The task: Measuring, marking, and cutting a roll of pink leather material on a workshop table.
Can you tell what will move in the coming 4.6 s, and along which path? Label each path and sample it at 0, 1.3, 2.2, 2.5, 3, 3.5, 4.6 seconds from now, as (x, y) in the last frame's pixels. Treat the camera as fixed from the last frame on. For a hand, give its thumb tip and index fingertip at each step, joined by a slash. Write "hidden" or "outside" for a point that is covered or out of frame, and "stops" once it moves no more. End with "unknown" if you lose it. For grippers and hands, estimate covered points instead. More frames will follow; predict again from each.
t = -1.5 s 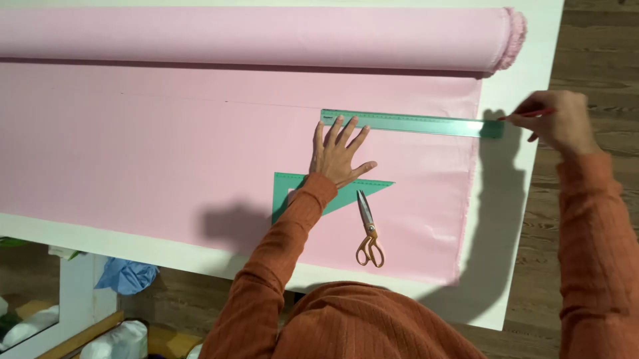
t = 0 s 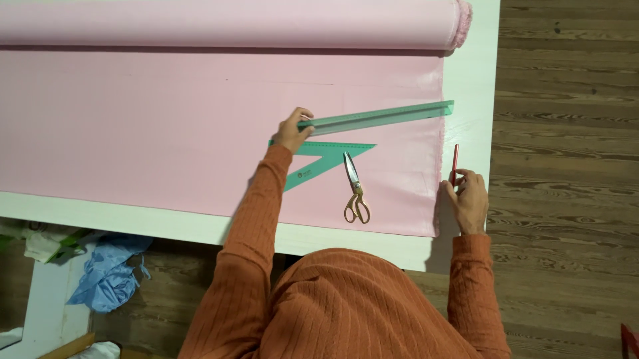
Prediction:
green straight ruler: (375, 118) (186, 145) stops
red pencil: (454, 165) (425, 173) stops
gold-handled scissors: (355, 189) (356, 221) (405, 265) (403, 252) (404, 250) (405, 248) (407, 240)
left hand: (313, 129)/(310, 117) (253, 185)/(244, 180) (392, 231)/(395, 230) (395, 233)/(397, 230) (397, 234)/(400, 231) stops
right hand: (444, 184)/(458, 173) (363, 238)/(382, 226) (410, 278)/(402, 294) (403, 266)/(396, 277) (407, 264)/(393, 273) (404, 264)/(396, 276) (403, 255)/(396, 265)

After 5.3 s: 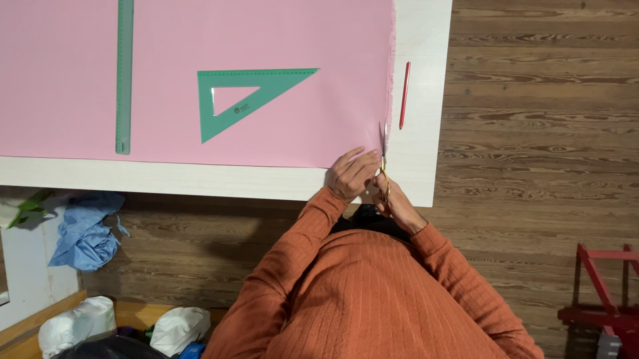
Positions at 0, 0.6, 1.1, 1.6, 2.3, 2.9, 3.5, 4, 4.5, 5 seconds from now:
gold-handled scissors: (383, 165) (384, 162) (388, 156) (389, 155) (389, 145) (389, 145) (394, 144) (400, 146) (395, 143) (394, 135)
left hand: (375, 166)/(378, 162) (374, 168)/(379, 162) (368, 167)/(376, 167) (371, 169)/(377, 167) (378, 173)/(380, 169) (382, 184)/(373, 173) (387, 195)/(382, 168) (376, 166)/(383, 151) stops
right hand: (382, 173)/(371, 186) (378, 178)/(369, 185) (386, 165)/(374, 183) (383, 169)/(373, 180) (383, 159)/(371, 170) (392, 154)/(378, 171) (394, 147)/(380, 173) (406, 152)/(393, 175) (397, 152)/(387, 176) (392, 146)/(381, 162)

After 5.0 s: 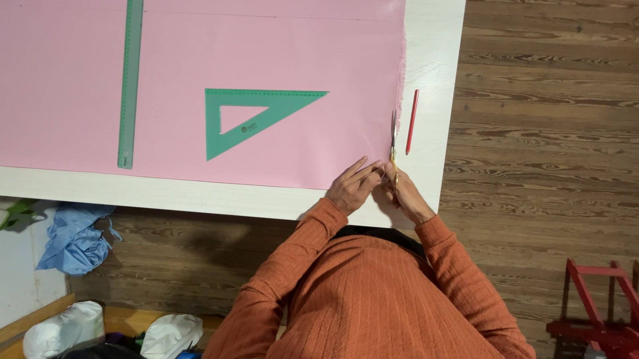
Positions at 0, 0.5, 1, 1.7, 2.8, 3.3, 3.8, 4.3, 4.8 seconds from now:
gold-handled scissors: (392, 152) (394, 151) (393, 142) (391, 139) (391, 129) (394, 120) (395, 117) (399, 110) (397, 110)
right hand: (390, 162)/(378, 176) (386, 164)/(377, 176) (391, 151)/(386, 173) (386, 150)/(384, 171) (387, 139)/(388, 160) (390, 127)/(384, 147) (391, 128)/(387, 147) (393, 118)/(383, 138) (394, 120)/(377, 137)

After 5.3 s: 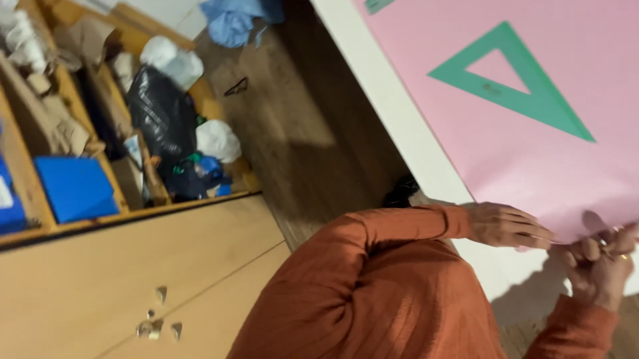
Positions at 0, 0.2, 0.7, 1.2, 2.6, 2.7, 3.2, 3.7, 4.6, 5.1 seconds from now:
gold-handled scissors: (619, 242) (621, 248) (611, 241) (618, 235) outside outside outside outside outside outside
left hand: (525, 249)/(549, 248) (530, 246)/(547, 247) (524, 260)/(555, 249) (519, 265)/(563, 242) (530, 271)/(531, 243) (525, 271)/(518, 240) (526, 271)/(544, 246) (524, 271)/(536, 246) (520, 268)/(544, 246) (516, 268)/(548, 248)
right hand: (637, 224)/(597, 243) (630, 234)/(613, 250) (634, 247)/(589, 257) (599, 236)/(563, 245) (630, 234)/(584, 243) (627, 231)/(585, 243) outside/(588, 234) (632, 223)/(601, 235) outside/(608, 222) outside/(626, 221)

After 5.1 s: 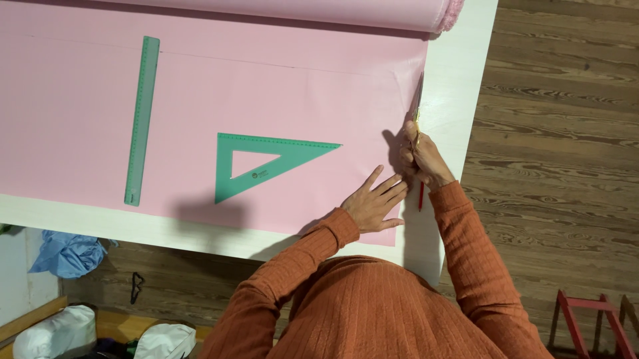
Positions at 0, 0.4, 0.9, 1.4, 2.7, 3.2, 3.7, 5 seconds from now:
gold-handled scissors: (416, 116) (417, 115) (443, 107) (461, 168) (402, 172) stops
thin pink leather strip: hidden hidden hidden (410, 170) (449, 289) (471, 298) (449, 292) (497, 231)
left hand: (402, 225)/(405, 189) (401, 224)/(406, 187) (400, 225)/(407, 190) (409, 194)/(426, 154) (443, 271)/(456, 268) (460, 307)/(470, 303) (460, 297)/(476, 286) (489, 242)/(498, 227)
right hand: (411, 120)/(409, 142) (409, 121)/(411, 142) (443, 118)/(428, 130) (450, 185)/(447, 190) (410, 305)/(411, 258) (490, 286)/(477, 284) (460, 286)/(444, 278) (496, 227)/(494, 222)

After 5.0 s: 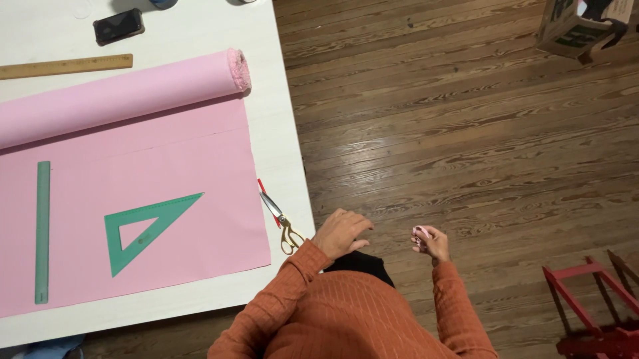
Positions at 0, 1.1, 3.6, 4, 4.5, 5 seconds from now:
gold-handled scissors: (284, 222) (284, 222) (284, 222) (284, 222) (305, 158) (315, 158)
thin pink leather strip: (420, 234) (388, 156) (595, 358) hidden hidden hidden
left hand: (367, 245)/(368, 228) (368, 228)/(364, 213) (333, 342)/(341, 337) (288, 337)/(285, 328) (160, 337)/(158, 328) (145, 279)/(143, 270)
right hand: (416, 230)/(415, 227) (383, 153)/(384, 153) (586, 334)/(578, 334) (379, 241)/(379, 244) (323, 179)/(324, 172) (328, 177)/(329, 172)

